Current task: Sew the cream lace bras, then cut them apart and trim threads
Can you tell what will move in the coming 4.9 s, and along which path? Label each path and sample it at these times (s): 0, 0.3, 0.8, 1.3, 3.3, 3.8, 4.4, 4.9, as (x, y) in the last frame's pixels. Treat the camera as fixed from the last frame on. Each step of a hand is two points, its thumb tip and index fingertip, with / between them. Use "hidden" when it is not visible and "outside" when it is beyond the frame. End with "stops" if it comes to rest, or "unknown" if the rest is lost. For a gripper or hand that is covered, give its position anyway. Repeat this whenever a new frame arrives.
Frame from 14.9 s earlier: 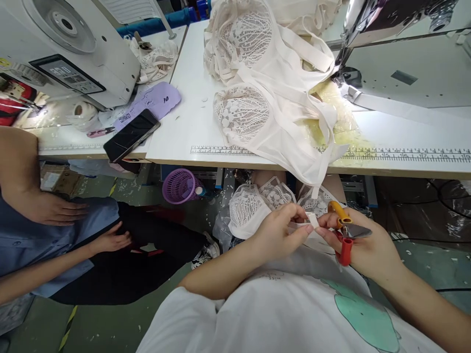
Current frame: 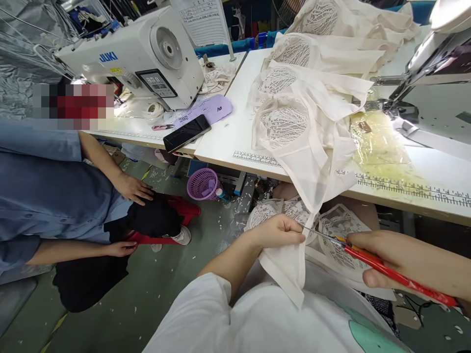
red and orange scissors: (364, 258) (363, 256) (390, 240) (412, 262) (399, 260) (418, 260) outside (457, 254)
cream lace bra: (283, 255) (282, 253) (318, 242) (334, 239) (326, 237) (327, 239) (352, 240) (343, 239)
left hand: (309, 243)/(285, 239) (307, 243)/(283, 235) (358, 234)/(329, 244) (363, 236)/(352, 231) (375, 244)/(359, 242) (352, 234)/(340, 240) (374, 232)/(366, 236) (353, 230)/(344, 229)
right hand: (351, 273)/(368, 267) (349, 271)/(365, 265) (373, 265)/(366, 249) (377, 254)/(398, 260) (371, 248)/(382, 257) (380, 252)/(375, 249) (411, 256)/(413, 248) (395, 246)/(400, 244)

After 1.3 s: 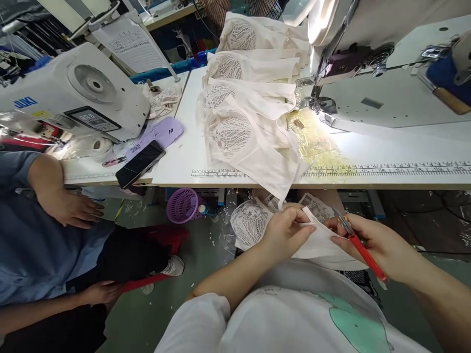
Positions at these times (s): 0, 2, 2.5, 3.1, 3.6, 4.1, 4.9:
red and orange scissors: (355, 241) (345, 242) (358, 238) (411, 221) (383, 224) (382, 228) (352, 245)
cream lace bra: (294, 237) (289, 238) (288, 240) (305, 236) (301, 236) (292, 239) (283, 240)
left hand: (315, 228)/(306, 225) (324, 233)/(314, 234) (303, 231)/(297, 238) (315, 226)/(313, 230) (303, 227)/(299, 226) (304, 234)/(296, 232) (317, 252)/(313, 254)
right hand: (328, 242)/(347, 242) (322, 238)/(336, 242) (330, 239)/(330, 236) (351, 237)/(353, 228) (341, 230)/(347, 226) (341, 225)/(350, 227) (319, 253)/(324, 249)

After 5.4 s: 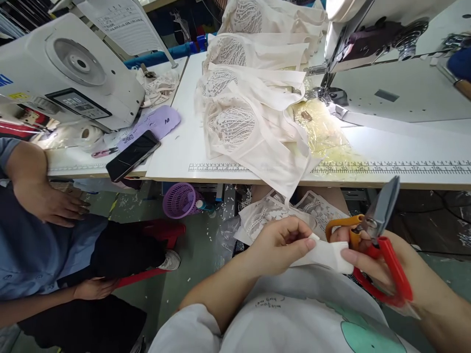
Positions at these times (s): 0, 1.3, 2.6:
cream lace bra: (291, 240) (300, 235) (303, 239)
left hand: (323, 245)/(311, 244) (355, 245)/(349, 254) (355, 244)/(344, 250)

